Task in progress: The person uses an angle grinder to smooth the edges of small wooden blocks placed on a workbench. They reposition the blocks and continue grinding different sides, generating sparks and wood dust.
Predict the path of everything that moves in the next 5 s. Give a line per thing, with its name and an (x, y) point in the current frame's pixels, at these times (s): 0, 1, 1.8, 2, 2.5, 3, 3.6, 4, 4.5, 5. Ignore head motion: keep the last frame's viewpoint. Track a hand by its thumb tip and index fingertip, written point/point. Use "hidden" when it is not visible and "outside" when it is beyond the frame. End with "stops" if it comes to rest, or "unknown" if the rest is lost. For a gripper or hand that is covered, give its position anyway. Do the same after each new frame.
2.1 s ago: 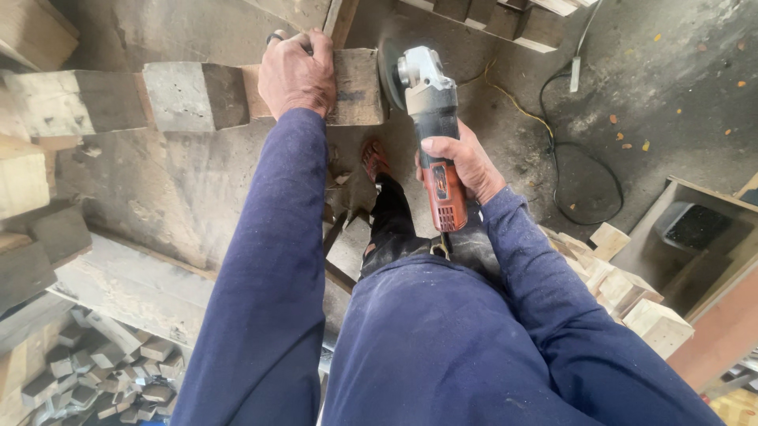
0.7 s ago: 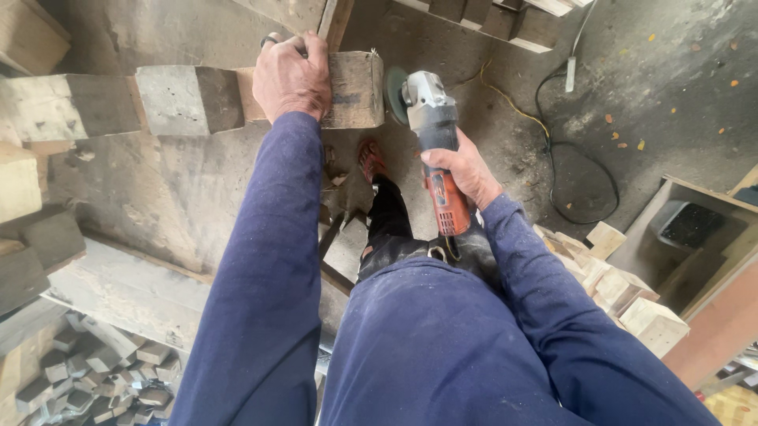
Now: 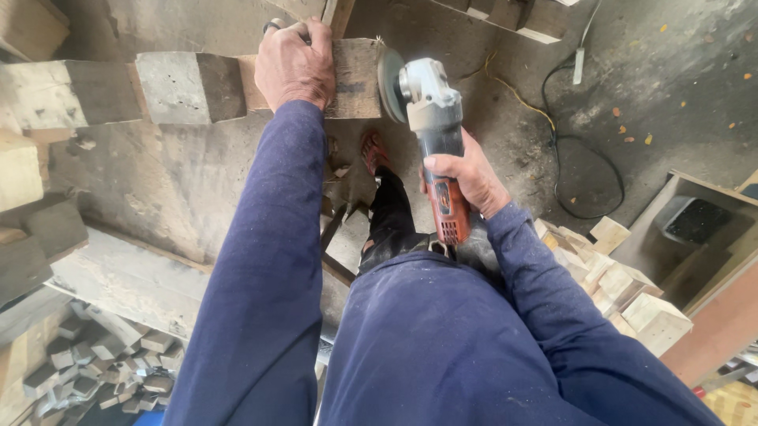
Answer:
orange and grey angle grinder: (439, 147) (437, 155) (436, 185) (436, 182) (435, 177) (437, 168) (441, 161) (440, 168) (441, 171) (438, 189)
right hand: (433, 163)/(431, 142) (428, 168)/(429, 150) (427, 199)/(426, 178) (425, 193)/(423, 173) (427, 186)/(424, 170) (429, 176)/(427, 166) (434, 171)/(429, 156) (434, 178)/(431, 165) (434, 181)/(431, 168) (429, 203)/(431, 179)

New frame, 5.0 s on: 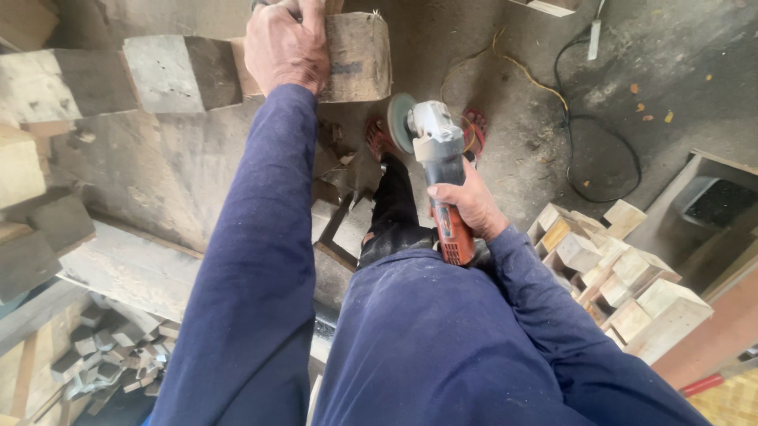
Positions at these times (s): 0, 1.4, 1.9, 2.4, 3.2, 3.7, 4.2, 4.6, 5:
orange and grey angle grinder: (443, 175) (442, 158) (449, 147) (445, 144) (451, 144) (444, 128) (449, 122) (450, 125) (443, 110)
right hand: (434, 190)/(436, 165) (431, 175)/(430, 145) (440, 165)/(436, 136) (433, 155)/(434, 140) (441, 151)/(435, 133) (439, 139)/(436, 131) (446, 132)/(441, 126) (443, 128)/(437, 125) (434, 113)/(428, 107)

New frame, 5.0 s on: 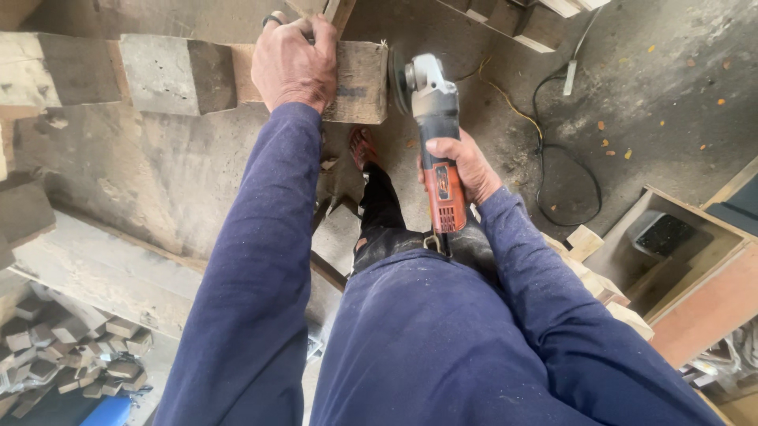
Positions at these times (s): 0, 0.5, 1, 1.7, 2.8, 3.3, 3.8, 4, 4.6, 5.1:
orange and grey angle grinder: (437, 136) (441, 139) (439, 160) (437, 151) (436, 181) (438, 169) (439, 152) (444, 164) (434, 184) (460, 183)
left hand: (319, 14)/(317, 31) (320, 12)/(320, 28) (320, 13)/(317, 32) (320, 16)/(316, 30) (319, 13)/(318, 31) (320, 16)/(317, 34) (320, 12)/(317, 31) (320, 12)/(316, 34) (319, 16)/(317, 38) (244, 122)/(166, 41)
right hand: (429, 139)/(422, 131) (434, 146)/(430, 134) (426, 170)/(428, 148) (428, 168)/(426, 145) (424, 196)/(425, 167) (428, 188)/(427, 157) (435, 165)/(431, 151) (439, 175)/(435, 160) (430, 192)/(427, 184) (455, 192)/(443, 194)

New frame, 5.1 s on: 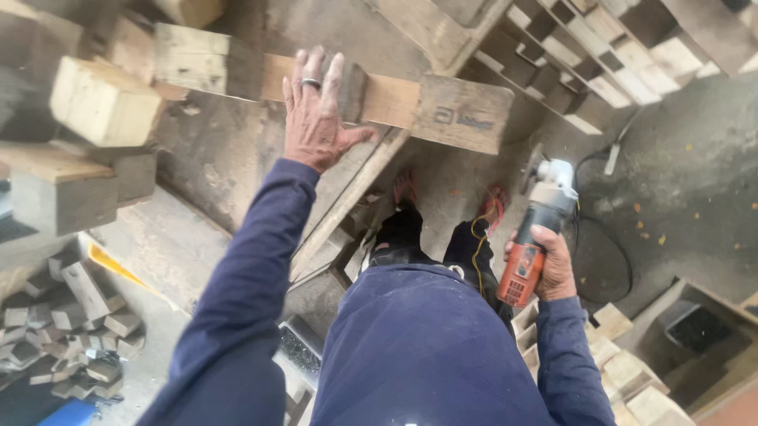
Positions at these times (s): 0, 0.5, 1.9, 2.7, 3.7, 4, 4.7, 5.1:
orange and grey angle grinder: (541, 225) (548, 221) (576, 244) (506, 270) (493, 256) (498, 256) (512, 247) (518, 252)
wooden strip with three blocks: (326, 91) (333, 93) (353, 88) (352, 85) (361, 87) (362, 85) (367, 86) (369, 88)
left hand: (369, 136)/(338, 59) (339, 130)/(345, 50) (358, 40)/(295, 64) (440, 173)/(476, 107) (485, 94)/(460, 108) stops
right hand: (537, 231)/(520, 233) (549, 217)/(530, 218) (574, 245)/(554, 242) (499, 276)/(501, 253) (486, 264)/(484, 244) (490, 268)/(488, 244) (505, 260)/(499, 235) (513, 259)/(506, 233)

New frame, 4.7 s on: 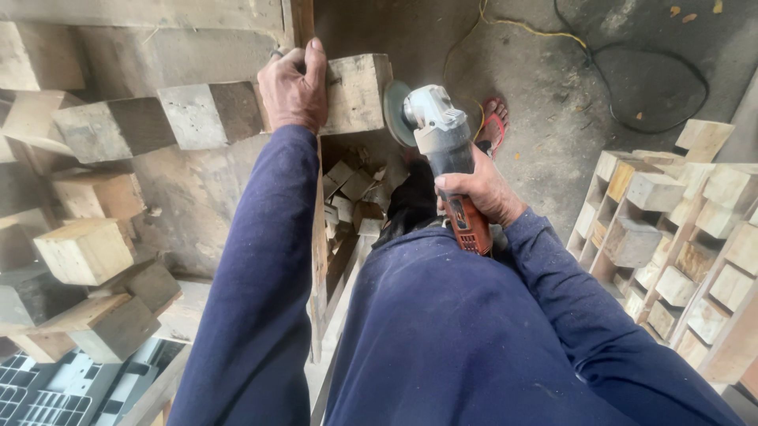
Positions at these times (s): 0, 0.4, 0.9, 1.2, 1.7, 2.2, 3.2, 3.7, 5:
orange and grey angle grinder: (449, 162) (456, 164) (453, 152) (453, 148) (452, 162) (446, 169) (441, 181) (444, 176) (452, 151)
right hand: (441, 182)/(436, 157) (446, 177)/(440, 150) (449, 173)/(442, 149) (447, 168)/(441, 143) (446, 179)/(440, 151) (438, 185)/(433, 161) (435, 198)/(432, 168) (437, 187)/(434, 163) (450, 160)/(440, 148)

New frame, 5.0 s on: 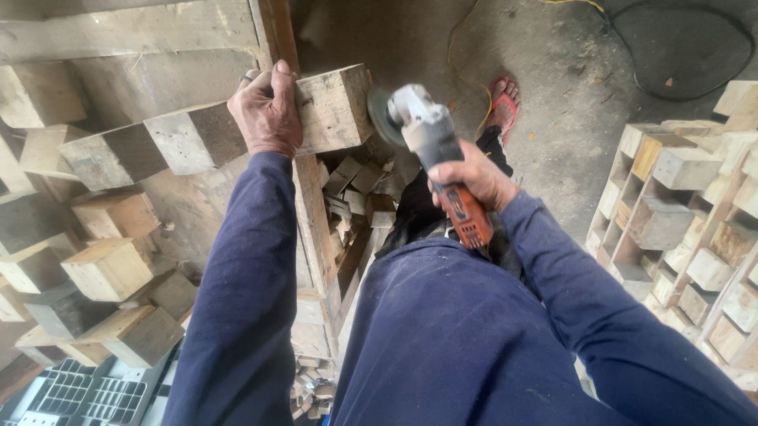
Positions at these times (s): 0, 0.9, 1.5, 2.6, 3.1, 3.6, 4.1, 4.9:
orange and grey angle grinder: (437, 160) (437, 156) (436, 140) (430, 132) (433, 146) (430, 144) (421, 132) (421, 131)
right hand: (433, 171)/(427, 155) (430, 164)/(427, 153) (425, 153)/(423, 132) (415, 150)/(415, 119) (423, 169)/(422, 138) (419, 166)/(418, 135) (411, 156)/(409, 121) (413, 156)/(412, 122)

